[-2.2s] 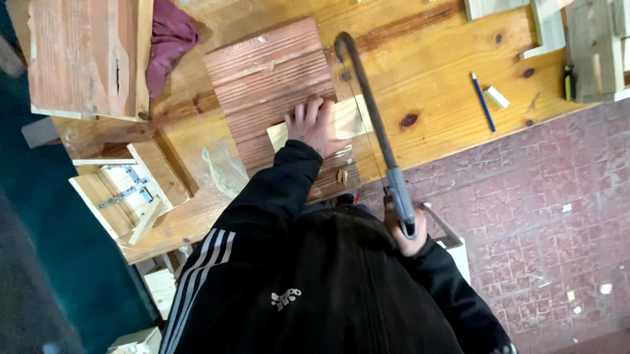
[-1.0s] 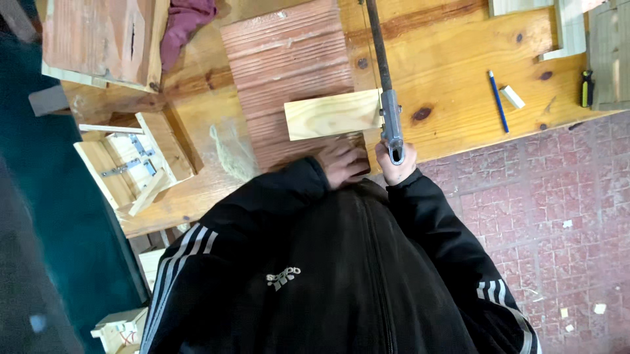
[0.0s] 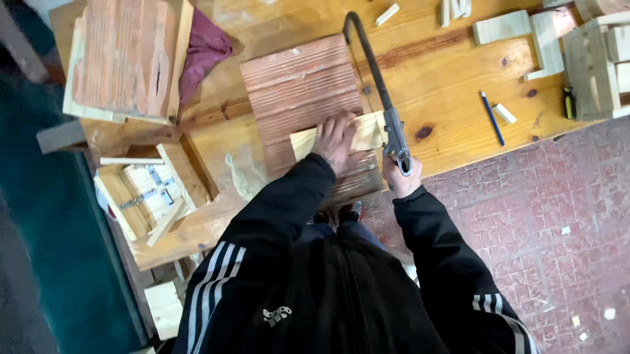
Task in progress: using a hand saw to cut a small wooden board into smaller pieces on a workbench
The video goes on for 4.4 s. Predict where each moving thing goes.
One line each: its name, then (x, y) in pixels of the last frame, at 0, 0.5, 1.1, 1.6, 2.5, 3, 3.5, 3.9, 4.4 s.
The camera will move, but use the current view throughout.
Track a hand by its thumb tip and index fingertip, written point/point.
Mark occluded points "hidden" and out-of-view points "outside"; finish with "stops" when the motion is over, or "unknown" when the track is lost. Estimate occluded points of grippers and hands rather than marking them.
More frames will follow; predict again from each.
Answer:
hacksaw with grey handle: (384, 96) (392, 97) (391, 95) (390, 93) (387, 91) (409, 150) (389, 94) (419, 155) (391, 105)
left hand: (364, 157)/(357, 125) (371, 150)/(358, 117) (339, 124)/(343, 120) (320, 119)/(325, 125) (365, 153)/(357, 115) (368, 155)/(353, 118) (368, 157)/(353, 119) (366, 153)/(351, 118) (372, 160)/(357, 123)
right hand: (389, 159)/(394, 171) (393, 158)/(397, 172) (390, 161)/(397, 169) (389, 159)/(396, 170) (394, 155)/(401, 168) (417, 224)/(419, 227) (394, 166)/(395, 176) (425, 217)/(428, 224) (390, 168)/(393, 176)

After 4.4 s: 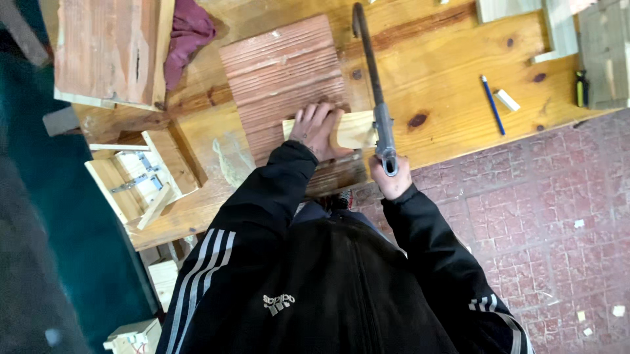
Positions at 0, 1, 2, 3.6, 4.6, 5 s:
hacksaw with grey handle: (377, 92) (383, 116) (380, 125) (372, 85) (374, 79) (394, 143)
small pale wooden board: (333, 133) (326, 123) stops
left hand: (353, 151)/(338, 112) (355, 138)/(350, 113) stops
right hand: (374, 159)/(377, 167) (389, 189)/(393, 203) (379, 193)/(383, 201) (378, 157)/(384, 164) (391, 157)/(391, 156) (388, 211)/(390, 214)

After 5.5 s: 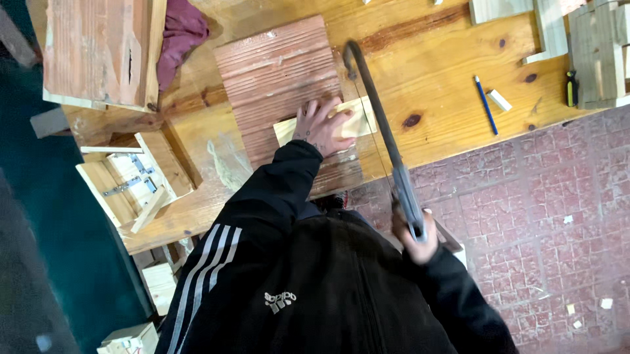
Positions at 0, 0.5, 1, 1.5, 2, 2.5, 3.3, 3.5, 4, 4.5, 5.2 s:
hacksaw with grey handle: (391, 144) (371, 93) (370, 79) (368, 82) (368, 95) (376, 118) (363, 76) (384, 102) (379, 117) stops
left hand: (352, 140)/(348, 114) (352, 138)/(347, 114) (353, 141)/(349, 116) (350, 137)/(345, 112) (348, 134)/(343, 109) (348, 133)/(342, 108) (348, 133)/(342, 109) (356, 141)/(347, 116) (334, 123)/(327, 110) (304, 117)/(301, 115) (333, 132)/(317, 104)
right hand: (388, 216)/(391, 220) (376, 167)/(377, 177) (377, 159)/(379, 166) (372, 155)/(374, 167) (371, 176)/(374, 185) (376, 192)/(378, 193) (367, 151)/(372, 157) (375, 179)/(381, 188) (378, 190)/(381, 200) (379, 191)/(387, 198) (379, 189)/(382, 201)

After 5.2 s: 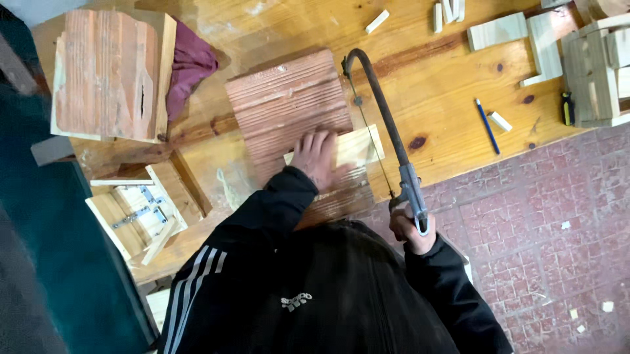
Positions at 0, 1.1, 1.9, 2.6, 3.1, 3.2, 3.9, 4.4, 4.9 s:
hacksaw with grey handle: (397, 145) (417, 188) (379, 122) (375, 114) (379, 109) (378, 108) (399, 155) (383, 121) (382, 112)
left hand: (348, 161)/(332, 133) (351, 170)/(336, 132) (359, 167)/(334, 133) (360, 167)/(334, 133) (360, 168)/(337, 132) (360, 167)/(335, 132) (358, 167)/(336, 133) (360, 175)/(341, 139) (358, 164)/(339, 144)
right hand: (397, 216)/(400, 228) (424, 255)/(427, 254) (386, 184)/(393, 197) (390, 180)/(395, 191) (388, 177)/(394, 181) (390, 179)/(394, 188) (409, 227)/(414, 235) (389, 190)/(392, 198) (386, 171)/(392, 184)

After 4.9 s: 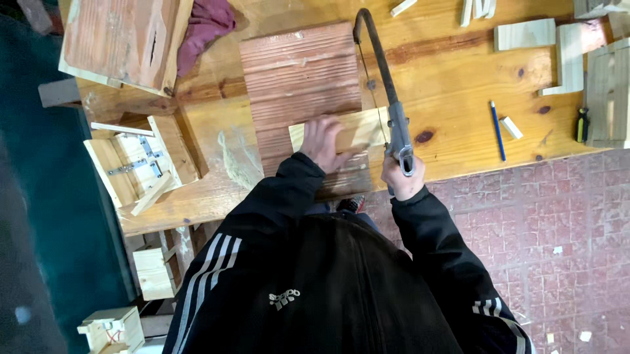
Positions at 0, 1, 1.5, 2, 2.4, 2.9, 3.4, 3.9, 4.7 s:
hacksaw with grey handle: (392, 96) (386, 93) (390, 92) (391, 97) (391, 121) (394, 143) (406, 160) (405, 155) (387, 97)
left hand: (359, 146)/(344, 122) (337, 115)/(341, 116) (321, 108)/(321, 107) (363, 146)/(362, 125) (361, 150)/(361, 127) (363, 147)/(362, 125) (363, 143)/(361, 121) (364, 145)/(363, 122) (364, 151)/(363, 129)
right hand: (387, 158)/(391, 172) (381, 163)/(388, 174) (385, 162)/(393, 173) (389, 173)/(396, 182) (387, 191)/(389, 195) (386, 214)/(394, 214) (400, 236)/(400, 229) (416, 214)/(402, 209) (380, 174)/(384, 180)

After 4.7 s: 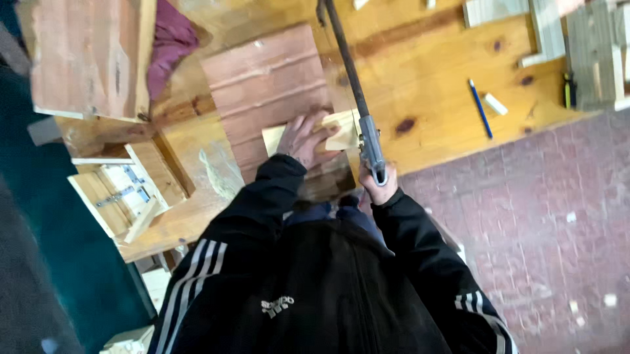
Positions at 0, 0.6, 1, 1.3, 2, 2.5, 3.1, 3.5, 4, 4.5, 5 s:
hacksaw with grey handle: (357, 94) (373, 146) (379, 165) (381, 170) (361, 107) (370, 100) (384, 107) (390, 123) (388, 154) (384, 151) (382, 120)
small pale wooden board: (313, 135) (316, 139) (314, 135) (312, 133) (317, 148) (320, 143) (324, 156) (321, 157) (318, 146) (318, 134) (320, 136)
left hand: (341, 151)/(337, 130) (343, 151)/(336, 126) (332, 155)/(323, 109) (331, 150)/(316, 116) (337, 135)/(334, 130) (333, 134)/(329, 121) (341, 152)/(338, 153) (337, 163)/(336, 150) (334, 150)/(327, 136) (340, 142)/(325, 120) (341, 142)/(328, 123)
right hand: (361, 173)/(366, 178) (383, 225)/(384, 228) (388, 247)/(388, 246) (393, 258)/(394, 256) (366, 178)/(371, 186) (369, 176)/(374, 189) (386, 178)/(396, 188) (390, 201)/(398, 212) (393, 246)/(407, 254) (381, 242)/(393, 249) (388, 197)/(397, 204)

